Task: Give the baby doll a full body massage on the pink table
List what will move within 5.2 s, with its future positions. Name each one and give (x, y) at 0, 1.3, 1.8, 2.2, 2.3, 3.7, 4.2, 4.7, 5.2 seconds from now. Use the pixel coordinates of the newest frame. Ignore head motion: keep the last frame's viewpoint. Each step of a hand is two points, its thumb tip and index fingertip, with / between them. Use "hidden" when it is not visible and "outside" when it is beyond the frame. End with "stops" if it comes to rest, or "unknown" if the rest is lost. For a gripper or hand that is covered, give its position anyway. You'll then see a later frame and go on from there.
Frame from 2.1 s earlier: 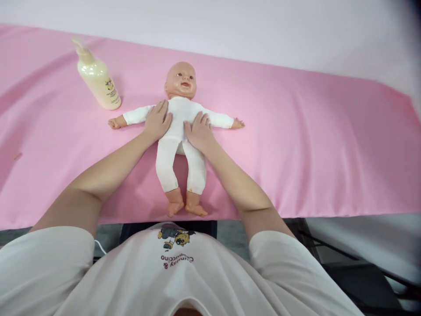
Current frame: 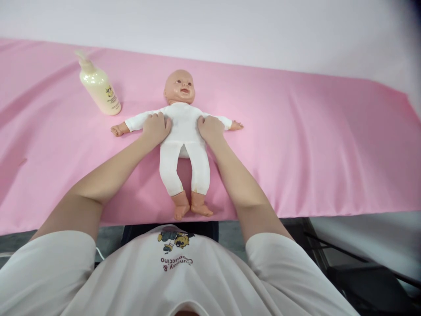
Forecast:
left hand: (171, 117)/(164, 119) (174, 120)/(160, 109) (142, 97)/(143, 102) unknown

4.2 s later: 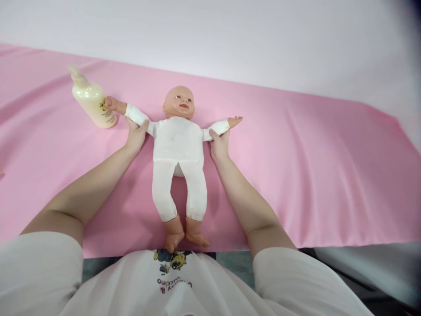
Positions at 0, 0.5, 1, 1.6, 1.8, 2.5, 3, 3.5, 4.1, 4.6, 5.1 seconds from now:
left hand: (148, 117)/(137, 107) (158, 130)/(160, 115) (156, 131)/(156, 118) (150, 120)/(144, 117) (157, 126)/(153, 117) (159, 130)/(160, 121) (148, 119)/(145, 117) (155, 121)/(152, 113) (160, 132)/(163, 122) (152, 122)/(143, 115) unknown

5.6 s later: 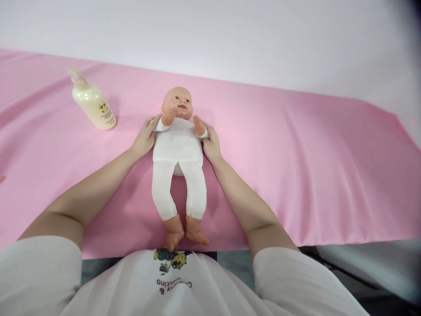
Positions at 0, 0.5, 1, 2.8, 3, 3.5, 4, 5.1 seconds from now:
left hand: (158, 128)/(163, 115) (159, 129)/(156, 117) (157, 127)/(145, 116) (155, 127)/(147, 115) (160, 131)/(156, 115) (159, 133)/(163, 120) (157, 127)/(151, 122) (160, 131)/(161, 117)
right hand: (202, 134)/(202, 120) (203, 132)/(206, 126) (209, 129)/(217, 124) (208, 128)/(213, 120) (205, 130)/(211, 118) (200, 135)/(197, 125) (205, 130)/(210, 122) (198, 133)/(198, 124)

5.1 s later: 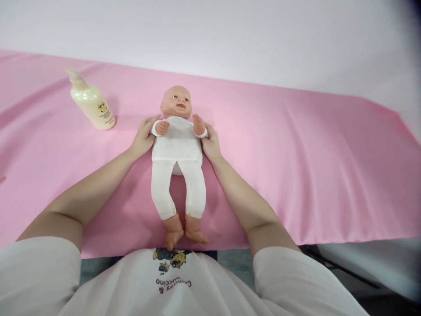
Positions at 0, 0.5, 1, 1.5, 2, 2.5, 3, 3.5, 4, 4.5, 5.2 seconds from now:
left hand: (159, 131)/(160, 116) (147, 120)/(145, 111) (158, 129)/(159, 117) (158, 126)/(150, 105) (156, 125)/(150, 107) (158, 127)/(153, 112) (158, 128)/(155, 112) (155, 131)/(150, 113) (159, 134)/(150, 133) (153, 127)/(147, 115) (151, 129)/(150, 118)
right hand: (197, 133)/(197, 124) (208, 127)/(209, 120) (200, 130)/(198, 120) (203, 128)/(206, 112) (201, 128)/(203, 116) (201, 128)/(202, 119) (201, 129)/(199, 118) (201, 126)/(206, 116) (200, 130)/(204, 136) unknown

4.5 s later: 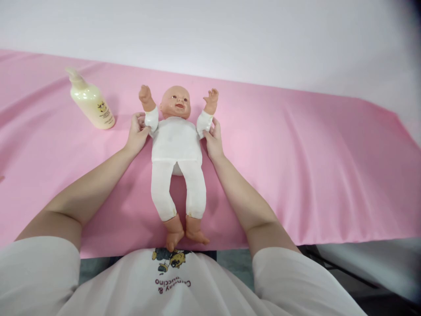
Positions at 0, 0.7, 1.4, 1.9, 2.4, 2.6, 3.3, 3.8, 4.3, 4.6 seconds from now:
left hand: (152, 126)/(146, 115) (151, 129)/(150, 118) (157, 130)/(154, 126) (155, 129)/(151, 117) (153, 126)/(149, 115) (154, 127)/(150, 114) (154, 129)/(153, 114) (150, 135)/(149, 129) (154, 131)/(152, 119) (153, 129)/(151, 117)

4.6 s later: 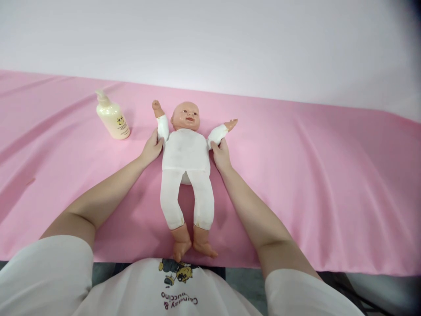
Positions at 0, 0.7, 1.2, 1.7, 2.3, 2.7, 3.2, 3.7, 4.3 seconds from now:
left hand: (164, 139)/(163, 129) (165, 142)/(166, 129) (165, 144)/(165, 132) (164, 135)/(152, 119) (166, 141)/(164, 129) (167, 144)/(166, 137) stops
right hand: (211, 142)/(213, 134) (208, 145)/(208, 138) (209, 144)/(210, 142) (210, 140)/(208, 138) (209, 145)/(209, 140) (209, 144)/(211, 143) (211, 137)/(208, 139) stops

